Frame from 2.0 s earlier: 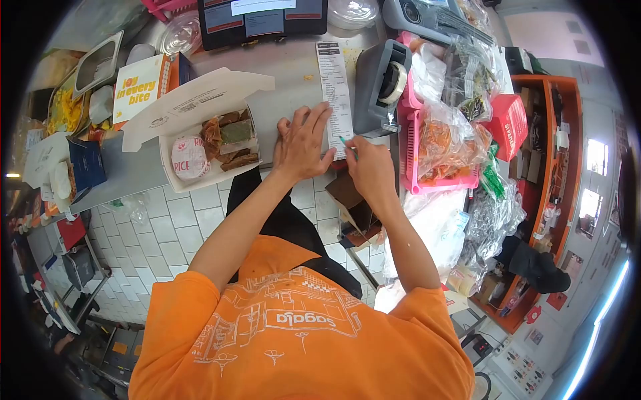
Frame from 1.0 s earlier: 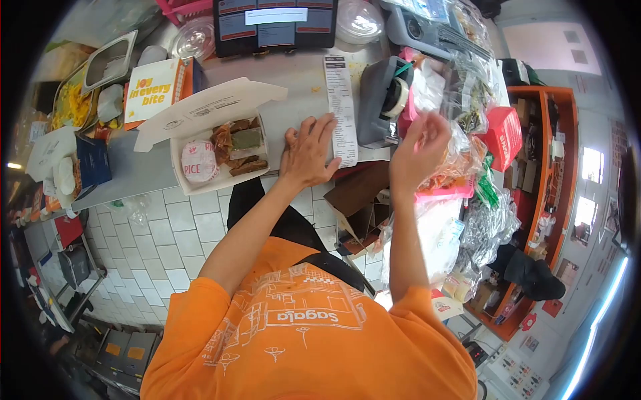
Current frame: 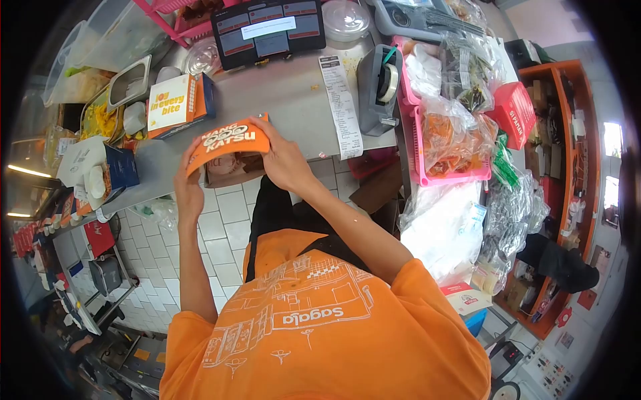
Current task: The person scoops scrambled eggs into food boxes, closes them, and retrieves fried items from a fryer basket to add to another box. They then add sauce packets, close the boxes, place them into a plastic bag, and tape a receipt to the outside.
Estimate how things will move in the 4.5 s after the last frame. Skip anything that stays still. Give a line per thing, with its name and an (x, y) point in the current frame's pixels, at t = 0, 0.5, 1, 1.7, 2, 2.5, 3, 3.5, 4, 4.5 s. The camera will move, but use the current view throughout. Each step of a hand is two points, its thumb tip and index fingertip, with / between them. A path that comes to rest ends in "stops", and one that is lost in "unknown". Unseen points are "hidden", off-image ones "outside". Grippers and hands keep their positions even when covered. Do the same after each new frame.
orange Mang Katsu box: (230, 152) (243, 150) (248, 144) (253, 137) (259, 132) (261, 127) (254, 133) stops
clear plastic carrier bag: hidden hidden hidden hidden hidden hidden hidden hidden (436, 248) (498, 325)
left hand: (198, 159)/(197, 141) (238, 180)/(239, 140) (254, 174)/(253, 137) (268, 163)/(251, 129) (264, 160)/(249, 125) (252, 144)/(251, 121) (416, 257)/(429, 254) (442, 230)/(446, 226) (435, 239)/(445, 231) (432, 242)/(446, 232)
right hand: (256, 152)/(254, 121) (255, 174)/(244, 136) (292, 153)/(288, 132) (379, 142)/(373, 148) (257, 161)/(266, 167) (353, 209)/(358, 205) (445, 246)/(452, 245) (432, 255)/(438, 249) (437, 257)/(439, 252) (511, 345)/(515, 339)

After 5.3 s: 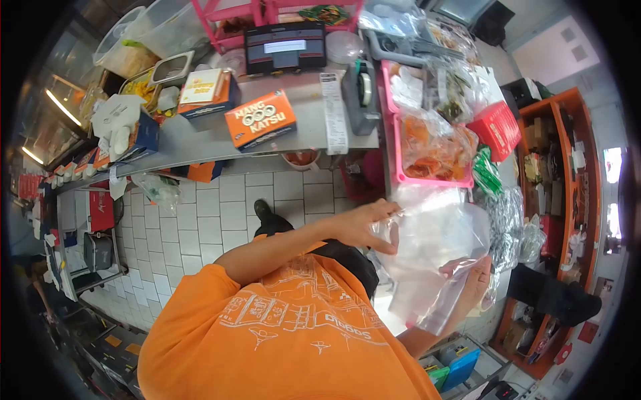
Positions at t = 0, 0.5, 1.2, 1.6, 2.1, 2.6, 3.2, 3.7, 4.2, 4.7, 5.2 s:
orange Mang Katsu box: (260, 120) (260, 120) (260, 120) (260, 120) (260, 120) (251, 120) (178, 101) (251, 110) (248, 141) (247, 136) (185, 122)
small white 'joy in every bite' box: (203, 87) (203, 87) (203, 87) (203, 87) (203, 87) (203, 87) (203, 87) (203, 87) (203, 87) (203, 87) (217, 75)
clear plastic carrier bag: (433, 262) (261, 169) (227, 124) (119, 153) (119, 146) (138, 197) (166, 114) (208, 145) (185, 126) (170, 128) (166, 126)
left hand: (396, 245)/(416, 209) (177, 171)/(226, 127) (159, 145)/(173, 139) (118, 155)/(129, 156) (101, 193)/(99, 200) (134, 165)/(137, 175) (147, 191)/(146, 187) (177, 215)/(176, 217) (162, 135)/(161, 128) (148, 157)/(140, 156) (147, 166)/(143, 157)
right hand: (486, 261)/(473, 266) (373, 178)/(364, 177) (332, 86)/(329, 83) (131, 114)/(146, 103) (173, 78)/(176, 80) (250, 135)/(224, 106) (181, 77)/(166, 85) (241, 101)/(231, 107) (254, 147)/(263, 125) (254, 141)/(247, 128) (225, 95)/(235, 56)

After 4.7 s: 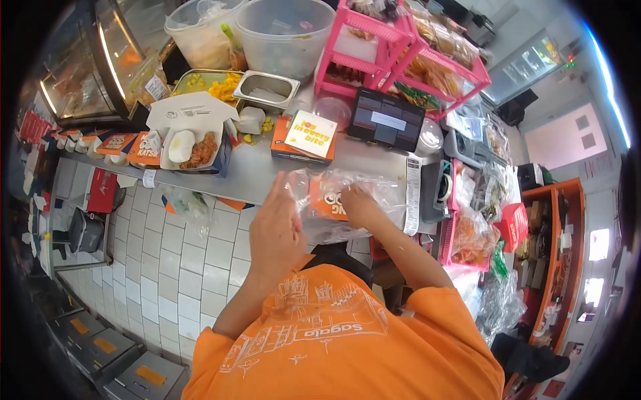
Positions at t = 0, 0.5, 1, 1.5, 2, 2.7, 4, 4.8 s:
orange Mang Katsu box: (335, 197) (335, 188) (349, 187) hidden hidden hidden hidden hidden
orange Mang Katsu box: (298, 144) (298, 144) (298, 137) (337, 192) (348, 195) (352, 185) (367, 187) (355, 195)
small white 'joy in every bite' box: (311, 133) (352, 139) (388, 158) (388, 158) (388, 158) (380, 163) (390, 176) (357, 183)
clear plastic carrier bag: (343, 205) (332, 197) (341, 192) (353, 190) (361, 191) (358, 175) (378, 177) (345, 191)
left hand: (289, 220)/(287, 220) (287, 231)/(287, 220) (308, 212)/(306, 202) (303, 206)/(315, 178) (340, 227)/(341, 170) (329, 194)/(323, 150) (313, 148)/(301, 150) (304, 145)/(294, 152)
right hand: (351, 210)/(346, 195) (347, 160)/(363, 121) (308, 157)/(293, 116) (337, 207)/(356, 176) (347, 209)/(345, 185) (383, 168)/(384, 143) (453, 161)/(452, 158) (472, 123)/(473, 116)

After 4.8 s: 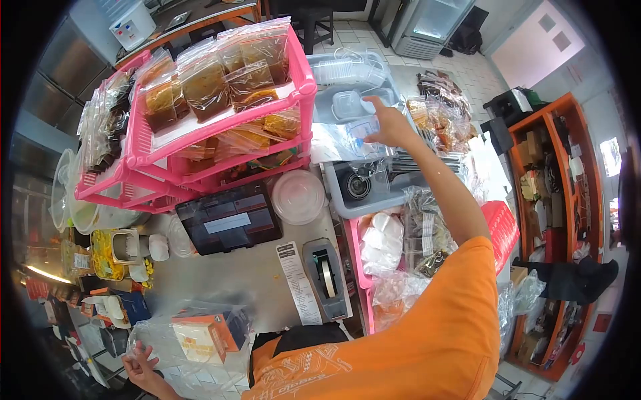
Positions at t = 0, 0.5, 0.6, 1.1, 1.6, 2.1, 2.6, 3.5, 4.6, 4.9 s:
orange Mang Katsu box: (218, 330) (219, 331) (220, 331) (217, 332) (215, 334) (214, 343) (151, 380) (184, 358) (186, 373) (187, 368)
small white 'joy in every bite' box: (198, 339) (199, 339) (198, 339) (198, 340) (196, 341) (196, 349) (158, 389) (182, 359) (178, 366) (181, 360)
clear plastic carrier bag: (195, 345) (195, 346) (195, 346) (196, 347) (194, 347) (201, 359) (155, 380) (182, 355) (179, 364) (183, 359)
clear plastic packet with blue label: (348, 140) (368, 79) (356, 77) (362, 93) stops
wrapped black plastic cutlery: hidden hidden hidden (342, 128) (375, 93) (350, 152) hidden hidden hidden hidden
left hand: (135, 350)/(136, 352) (136, 350)/(137, 353) (133, 350)/(134, 352) (136, 359)/(139, 363) (139, 362)/(142, 364) (137, 366)/(134, 365) (150, 374)/(140, 368) (181, 359)/(143, 331) (177, 351)/(169, 347) (182, 338)/(181, 337)
right hand: (367, 134)/(368, 119) (400, 75)/(405, 70) (390, 75)/(385, 70) (352, 123)/(353, 120) (393, 88)/(398, 87) (356, 138)/(355, 142) (165, 335)/(157, 330) (226, 363)/(210, 328) (186, 343)/(178, 336) (196, 358)/(181, 351)

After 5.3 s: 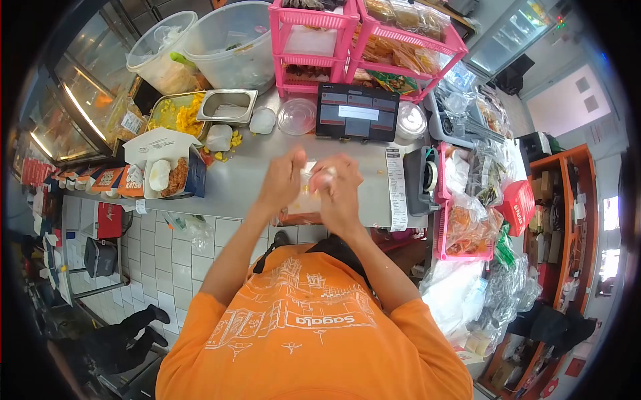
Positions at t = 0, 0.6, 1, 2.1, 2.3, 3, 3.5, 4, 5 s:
orange Mang Katsu box: (306, 208) (323, 206) (322, 212) (329, 207) (326, 201) (334, 182) (322, 176) stops
small white 'joy in every bite' box: (309, 190) (323, 194) (325, 200) (317, 195) (310, 188) (311, 168) (308, 161) stops
long paper receipt: (397, 188) (397, 188) (397, 188) (397, 188) (397, 188) (396, 182) (376, 178) (368, 187) (318, 184)
clear plastic carrier bag: (312, 188) (316, 191) (326, 193) (322, 199) (316, 196) (318, 177) (309, 169) stops
left hand: (302, 152)/(300, 160) (321, 187)/(313, 184) (323, 191)/(330, 188) (318, 180)/(314, 183) (298, 171)/(296, 173) (332, 190)/(337, 159) (407, 151)/(408, 141) (388, 170)/(393, 165) (322, 167)/(333, 145)
right hand: (317, 180)/(313, 182) (323, 175)/(324, 164) (326, 186)/(340, 174) (329, 193)/(331, 193) (336, 205)/(338, 203) (396, 219)/(400, 213) (431, 217)/(433, 215) (424, 222)/(421, 227) (341, 139)/(337, 138)

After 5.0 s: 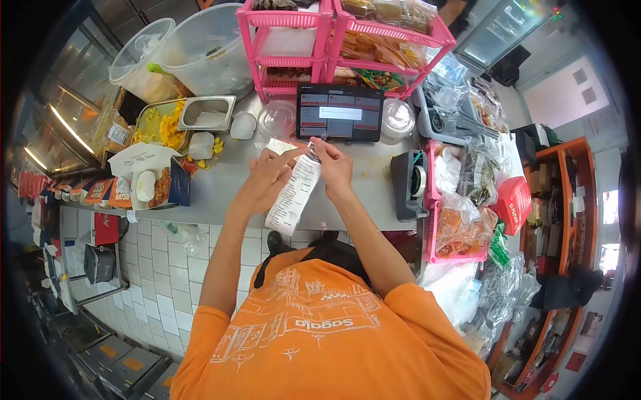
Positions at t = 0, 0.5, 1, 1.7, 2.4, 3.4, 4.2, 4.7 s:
long paper receipt: (295, 192) (341, 205) (291, 192) (297, 189) (292, 191) (282, 191) (292, 195) (296, 194)
left hand: (295, 177)/(305, 154) (287, 185)/(311, 170) (295, 179)/(295, 169) (295, 193)/(302, 171) (291, 197)/(297, 172) (298, 200)/(295, 173) (295, 200)/(304, 174) (286, 199)/(291, 169)
right hand: (317, 144)/(313, 143) (348, 156)/(337, 152) (303, 144)/(305, 145) (424, 200)/(424, 207) (365, 217)/(358, 215) (318, 182)/(313, 188) (307, 181)/(313, 190) (388, 216)/(387, 216)

